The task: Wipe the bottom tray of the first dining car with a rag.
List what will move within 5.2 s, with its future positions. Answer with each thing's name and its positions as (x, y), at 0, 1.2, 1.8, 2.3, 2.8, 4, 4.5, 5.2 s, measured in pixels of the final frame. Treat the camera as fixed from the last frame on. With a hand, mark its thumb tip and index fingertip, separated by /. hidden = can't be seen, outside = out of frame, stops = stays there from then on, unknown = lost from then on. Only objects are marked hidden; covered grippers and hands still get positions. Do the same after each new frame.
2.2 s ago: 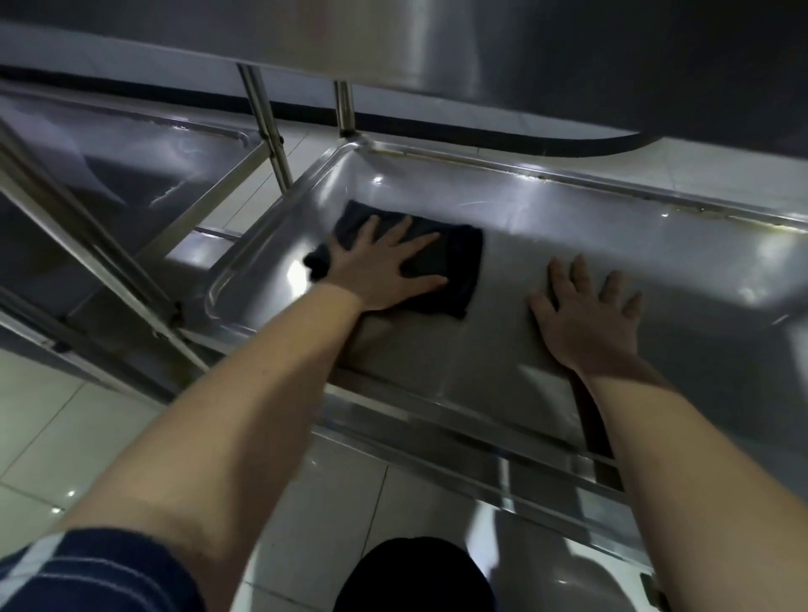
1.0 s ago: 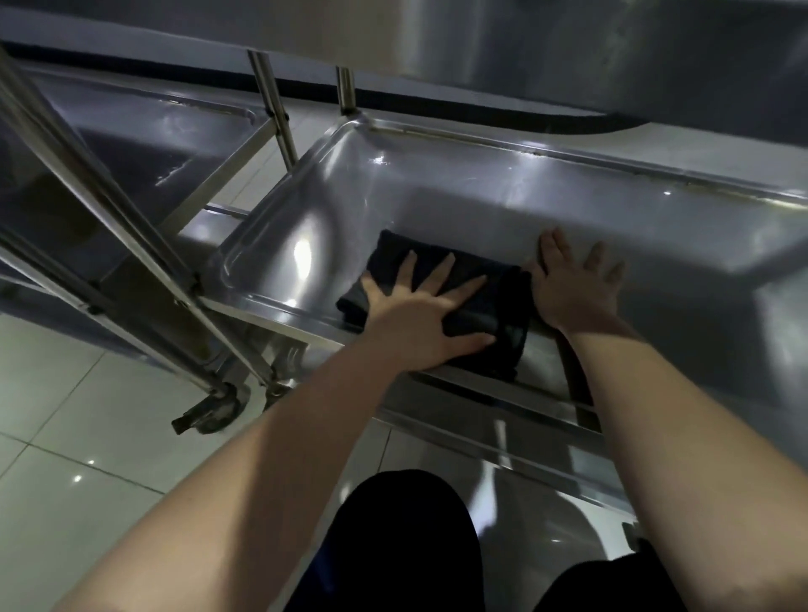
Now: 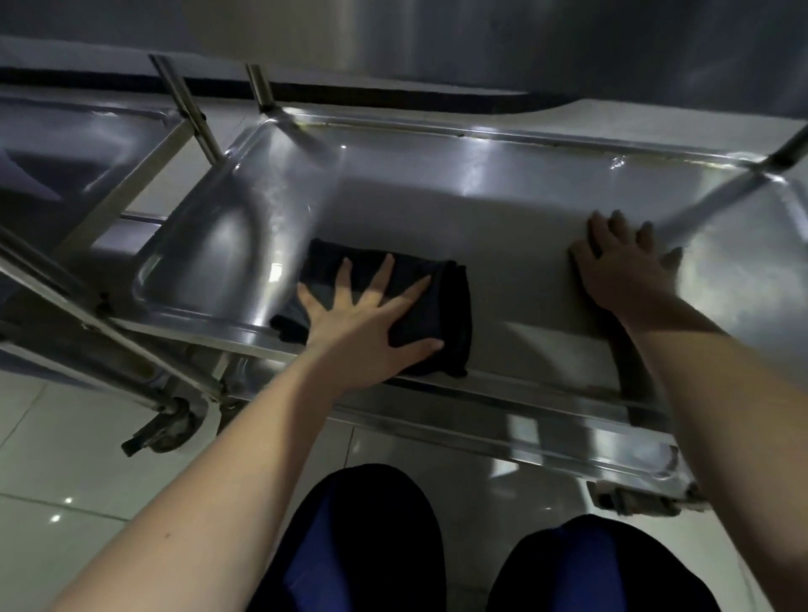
dark folded rag: (379, 307) (504, 194) (429, 197) (348, 236) (453, 309) (608, 346) outside (641, 355)
left hand: (438, 339)/(426, 272) (560, 209)/(540, 170) (484, 213)/(467, 172) (399, 259)/(380, 213) (507, 345)/(490, 273) (529, 236)/(518, 206) (568, 275)/(557, 241) (542, 246)/(533, 215)
right hand: (581, 244)/(598, 218) (586, 244)/(600, 213) (581, 245)/(594, 213) (589, 244)/(596, 215) (590, 247)/(597, 218) (551, 297)/(564, 253) (759, 355)/(785, 313) (573, 336)/(598, 283)

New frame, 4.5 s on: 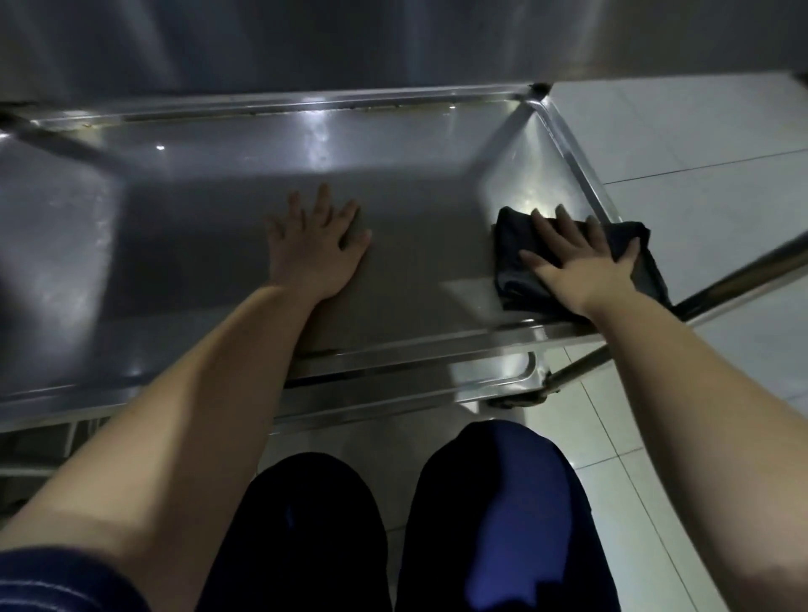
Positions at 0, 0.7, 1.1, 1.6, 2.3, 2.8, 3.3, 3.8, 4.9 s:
dark folded rag: (577, 265) (437, 284) (539, 220) (444, 189) (440, 150) (402, 168) (456, 241) (413, 285) (544, 402)
left hand: (366, 231)/(352, 200) (338, 210)/(324, 180) (337, 204)/(320, 173) (329, 202)/(314, 169) (328, 203)/(305, 166) (324, 204)/(303, 169) (323, 205)/(304, 174) (381, 246)/(369, 228) (486, 382)/(505, 371)
right hand: (523, 253)/(535, 213) (378, 287)/(388, 232) (493, 214)/(507, 176) (397, 196)/(411, 154) (390, 145)/(411, 115) (351, 171)/(367, 134) (394, 247)/(420, 198) (430, 242)/(423, 214) (598, 393)/(606, 375)

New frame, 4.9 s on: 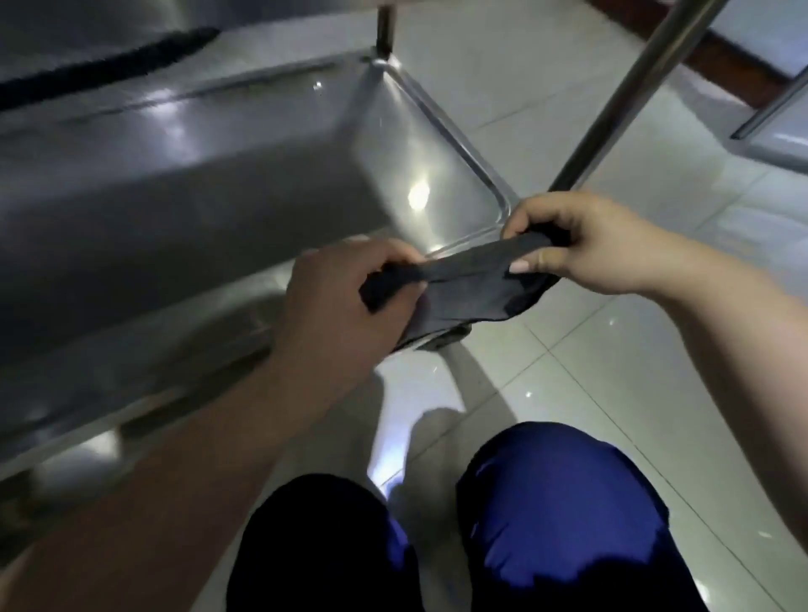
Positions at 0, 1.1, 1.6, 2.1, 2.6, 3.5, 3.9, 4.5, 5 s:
dark folded rag: (465, 285) (412, 321) (382, 258) (418, 310) (369, 239) (366, 233) (380, 234) (396, 260) (355, 286)
left hand: (415, 282)/(426, 266) (354, 325)/(341, 303) (351, 329)/(335, 306) (350, 329)/(335, 305) (349, 325)/(334, 301) (351, 325)/(333, 303) (353, 325)/(332, 302) (309, 321)/(287, 296) (298, 327)/(284, 304)
right hand: (504, 268)/(504, 248) (401, 309)/(393, 291) (354, 270)/(354, 242) (394, 330)/(387, 299) (343, 256)/(340, 229) (339, 251)/(338, 223) (355, 250)/(353, 222) (373, 279)/(372, 250) (329, 309)/(322, 280)

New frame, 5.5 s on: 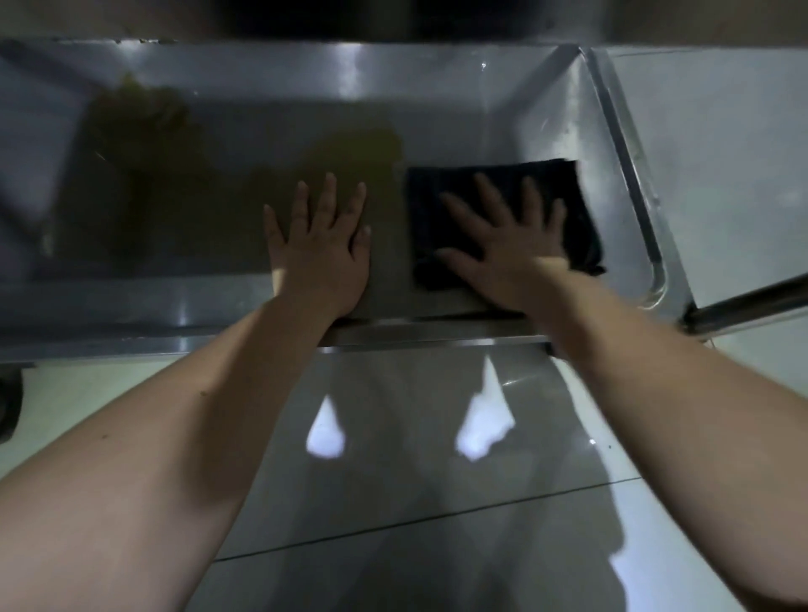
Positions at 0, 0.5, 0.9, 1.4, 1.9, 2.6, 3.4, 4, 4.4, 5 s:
dark folded rag: (500, 223) (527, 254) (613, 253) (461, 269) (424, 136) (425, 167) (455, 264) (339, 267) (485, 261) (461, 261)
left hand: (362, 226)/(356, 180) (360, 225)/(356, 179) (358, 226)/(355, 181) (295, 200)/(289, 157) (304, 207)/(302, 163) (304, 205)/(299, 159) (281, 206)/(278, 162) (221, 243)/(223, 199) (228, 248)/(230, 201) (227, 248)/(230, 200)
right hand: (441, 248)/(450, 190) (463, 273)/(476, 215) (556, 270)/(572, 217) (404, 300)/(406, 233) (360, 149)/(375, 107) (371, 182)/(379, 135) (399, 290)/(404, 234) (280, 298)/(288, 236) (424, 267)/(454, 216) (407, 275)/(438, 220)

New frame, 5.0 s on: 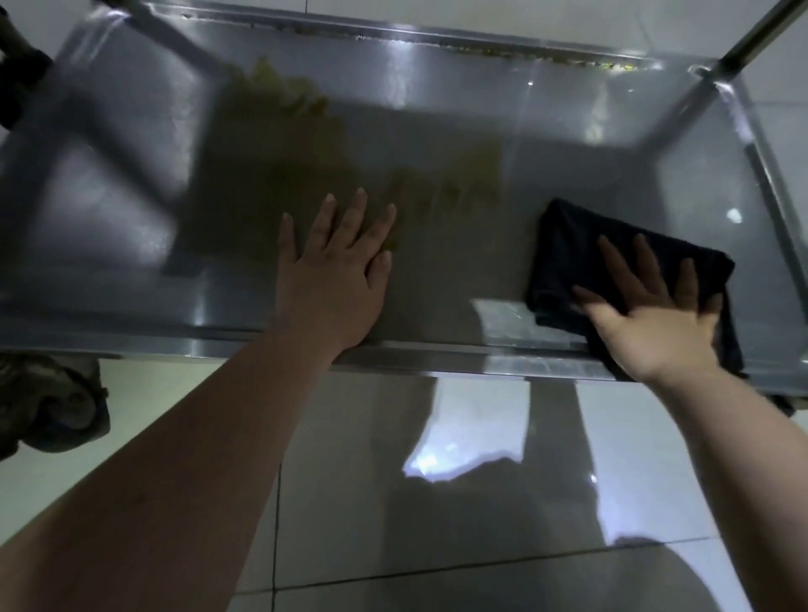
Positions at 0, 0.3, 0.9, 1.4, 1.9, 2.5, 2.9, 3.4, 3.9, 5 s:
dark folded rag: (634, 286) (532, 254) (643, 202) (550, 164) (503, 163) (612, 195) (518, 305) (454, 298) (366, 269) (352, 160)
left hand: (384, 246)/(390, 197) (383, 245)/(387, 200) (389, 245)/(390, 199) (386, 248)/(389, 198) (386, 246)/(383, 198) (395, 248)/(393, 198) (385, 254)/(386, 204) (436, 254)/(428, 187) (421, 269)/(393, 206) (406, 176)/(381, 118)
right hand: (574, 294)/(595, 241) (462, 263)/(486, 204) (580, 199)/(607, 164) (496, 170)/(515, 129) (444, 166)/(457, 122) (548, 192)/(575, 155) (442, 321)/(465, 255) (486, 265)/(509, 209) (514, 291)/(528, 245) (456, 209)/(466, 170)

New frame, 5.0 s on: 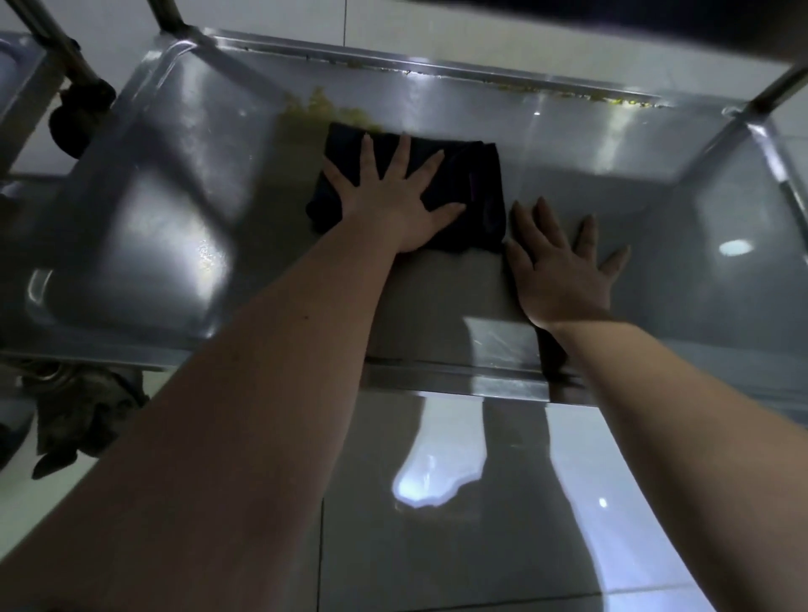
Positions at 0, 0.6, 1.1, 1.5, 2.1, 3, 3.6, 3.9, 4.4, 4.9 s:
dark folded rag: (409, 189) (416, 254) (416, 213) (309, 309) (292, 217) (291, 244) (305, 246) (264, 303) (166, 299) (207, 163)
left hand: (463, 206)/(437, 150) (472, 268)/(447, 204) (472, 236)/(447, 175) (365, 338)/(345, 254) (341, 231)/(318, 167) (339, 258)/(324, 195) (353, 268)/(337, 203) (314, 330)/(306, 248) (216, 318)/(196, 240) (253, 169)/(220, 115)
right hand: (510, 239)/(519, 202) (513, 242)/(520, 203) (523, 244)/(520, 201) (512, 240)/(518, 203) (400, 252)/(408, 205) (412, 254)/(407, 206) (412, 259)/(410, 209) (397, 234)/(396, 194) (288, 271)/(293, 220) (288, 274)/(293, 219)

